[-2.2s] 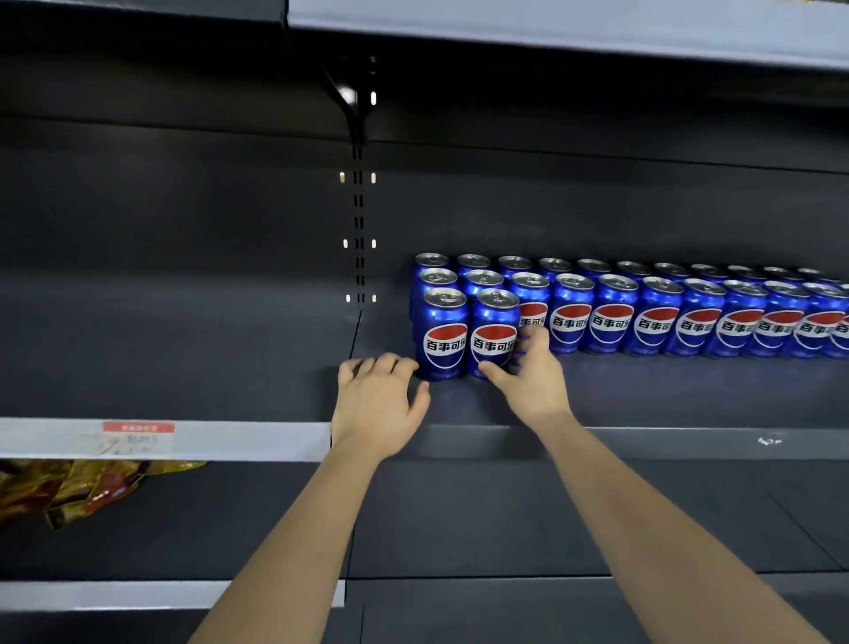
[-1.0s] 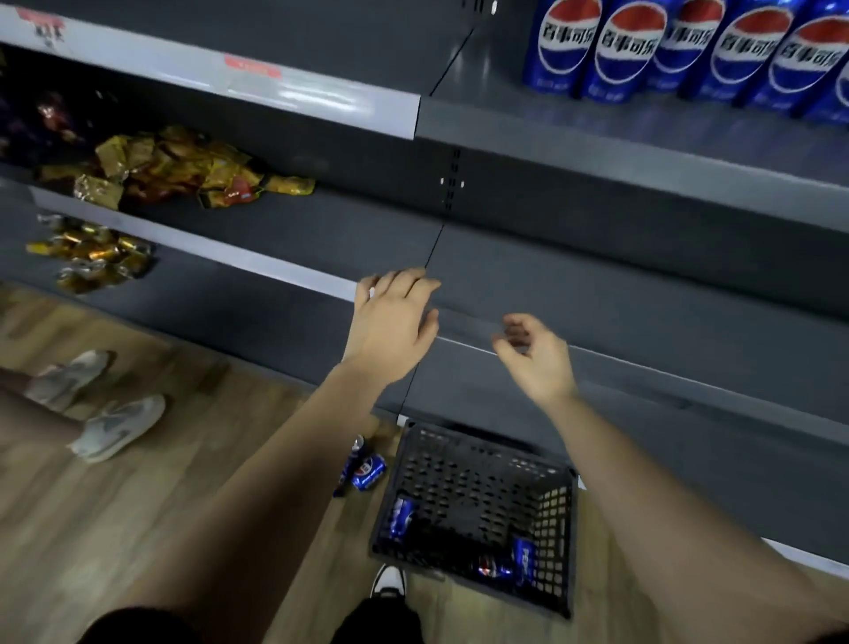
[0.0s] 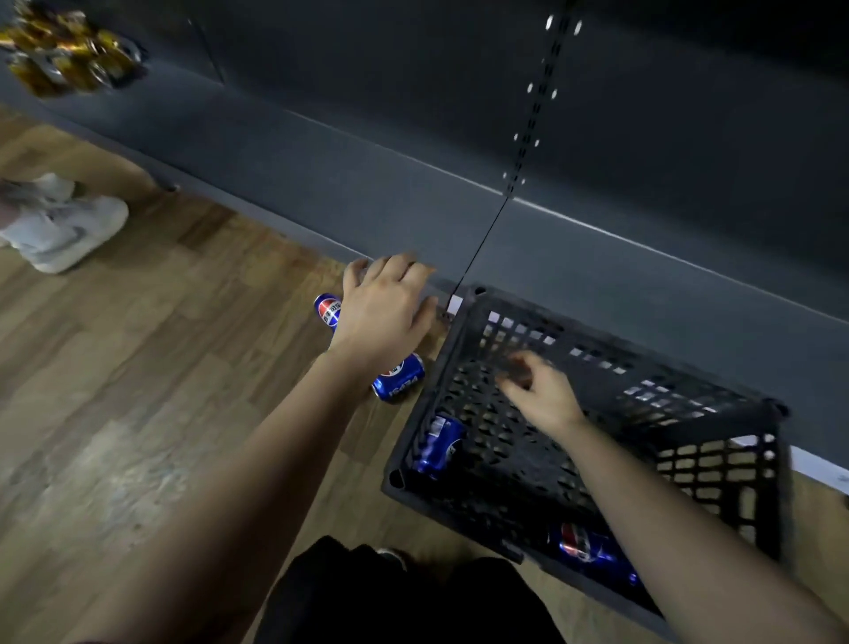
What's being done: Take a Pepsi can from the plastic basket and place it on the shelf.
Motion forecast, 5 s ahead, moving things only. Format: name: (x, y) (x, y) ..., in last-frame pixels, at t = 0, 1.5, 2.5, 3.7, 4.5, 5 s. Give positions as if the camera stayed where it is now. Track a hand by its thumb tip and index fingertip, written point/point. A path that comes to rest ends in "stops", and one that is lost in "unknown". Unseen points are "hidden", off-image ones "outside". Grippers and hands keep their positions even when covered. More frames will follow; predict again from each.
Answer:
blue Pepsi can: (439, 445) (437, 458) (559, 358) hidden hidden hidden
left hand: (430, 296)/(428, 274) (395, 384)/(391, 365) (467, 223)/(465, 208) unknown
right hand: (497, 379)/(507, 360) (441, 436)/(453, 440) (571, 337)/(576, 321) unknown

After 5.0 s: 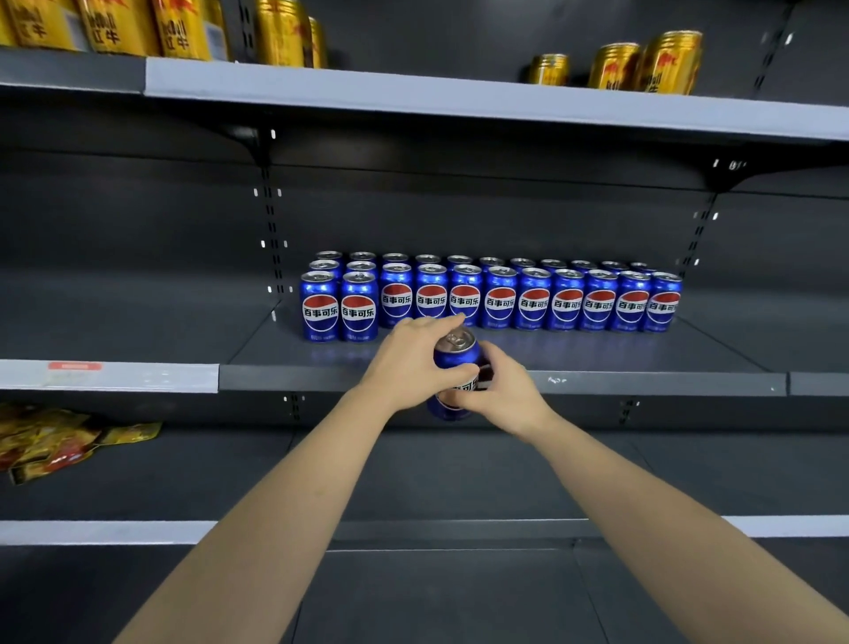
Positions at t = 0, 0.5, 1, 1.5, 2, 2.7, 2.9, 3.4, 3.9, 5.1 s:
blue Pepsi can: (455, 374) (448, 320) (422, 322) (405, 309) stops
left hand: (474, 369)/(462, 310) (385, 348)/(379, 335) (365, 359)/(358, 347) (366, 359)/(359, 353) (366, 359)/(358, 355) (361, 399)/(358, 375) (362, 455)/(363, 426) (381, 582)/(376, 548) outside outside
right hand: (443, 396)/(455, 357) (432, 331)/(456, 315) (409, 348)/(440, 319) (392, 333)/(425, 317) (388, 331)/(423, 320) (429, 378)/(442, 361) (442, 443)/(457, 423) (474, 592)/(489, 564) outside outside

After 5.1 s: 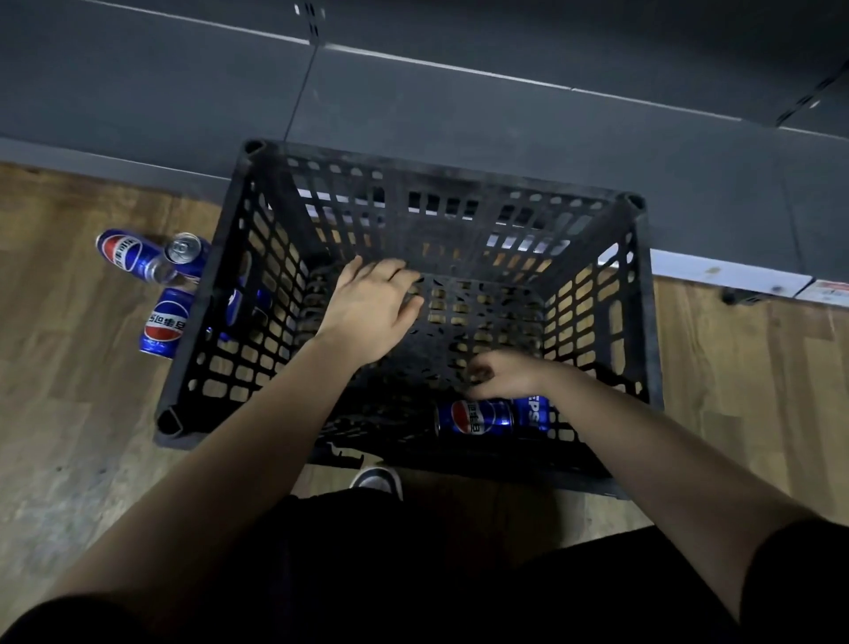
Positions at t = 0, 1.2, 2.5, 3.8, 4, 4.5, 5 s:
right hand: (463, 395)/(466, 374) (480, 430)/(469, 400) unknown

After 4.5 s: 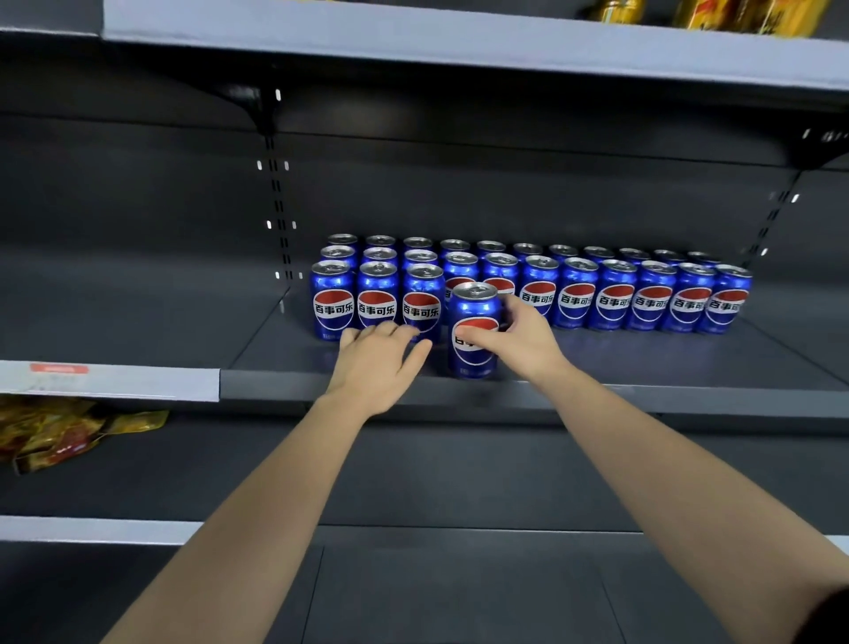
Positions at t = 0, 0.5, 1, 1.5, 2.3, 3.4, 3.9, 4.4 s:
blue Pepsi can: (474, 329) (484, 331) (472, 316) (466, 307) stops
left hand: (422, 340)/(415, 332) (420, 358)/(413, 355) (418, 362)/(414, 356) (417, 361)/(413, 358) (424, 374)/(416, 351) outside outside outside
right hand: (456, 332)/(474, 305) (463, 362)/(498, 315) (458, 343)/(492, 307) (456, 332)/(483, 301) (491, 362)/(507, 360) outside outside outside

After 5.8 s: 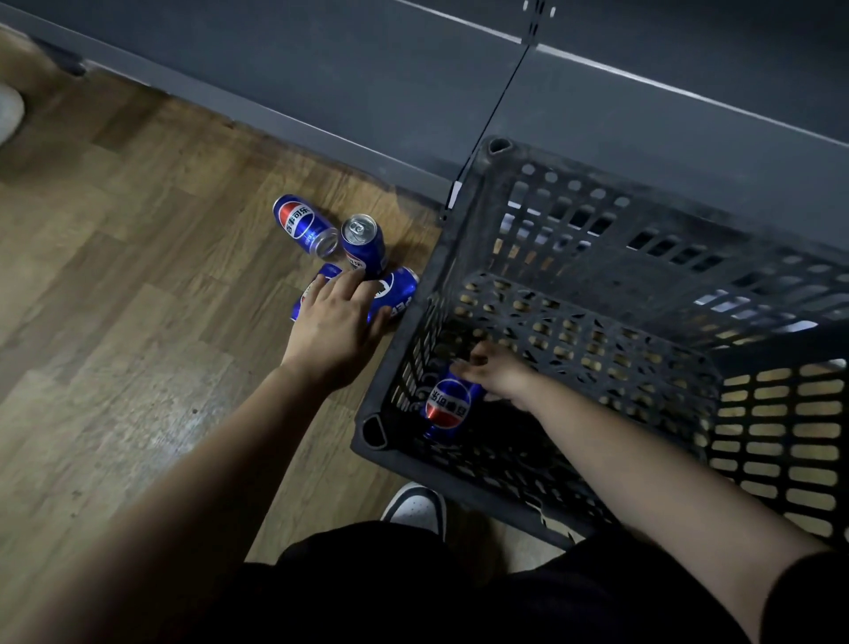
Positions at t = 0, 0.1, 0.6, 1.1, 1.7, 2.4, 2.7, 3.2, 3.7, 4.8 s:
blue Pepsi can: (450, 404) (451, 404) (492, 370) hidden hidden hidden hidden hidden hidden hidden
left hand: (386, 308)/(380, 285) (388, 309)/(383, 285) (382, 247)/(378, 241) unknown
right hand: (452, 364)/(466, 364) (453, 369)/(466, 369) (501, 347)/(513, 325) unknown

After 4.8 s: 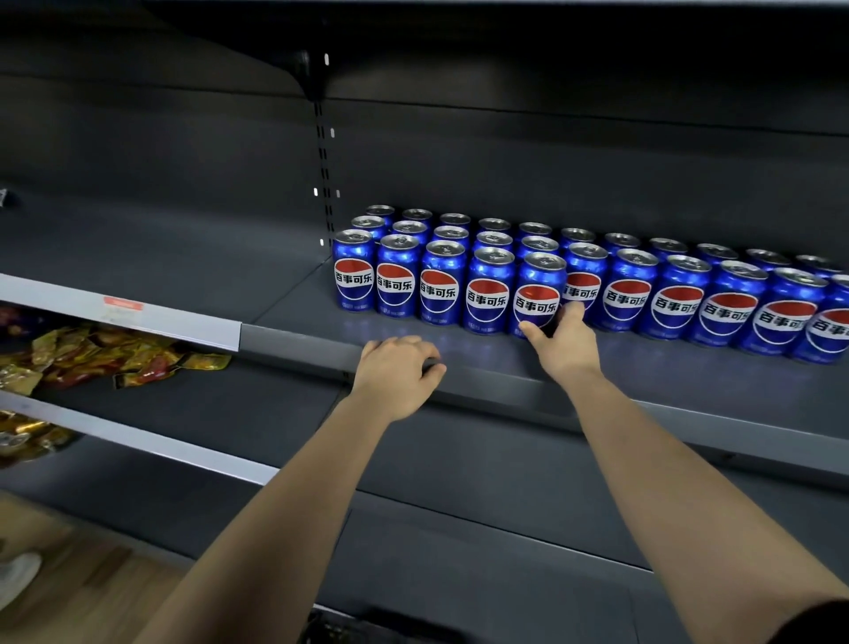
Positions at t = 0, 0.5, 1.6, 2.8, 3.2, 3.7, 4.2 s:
left hand: (440, 360)/(438, 355) (440, 367)/(437, 351) (145, 403)/(167, 389) (161, 618)/(174, 600) (185, 630)/(194, 611) (196, 640)/(204, 620) outside/(205, 629)
right hand: (524, 325)/(556, 316) (521, 330)/(539, 321) (206, 416)/(222, 405) outside outside outside outside

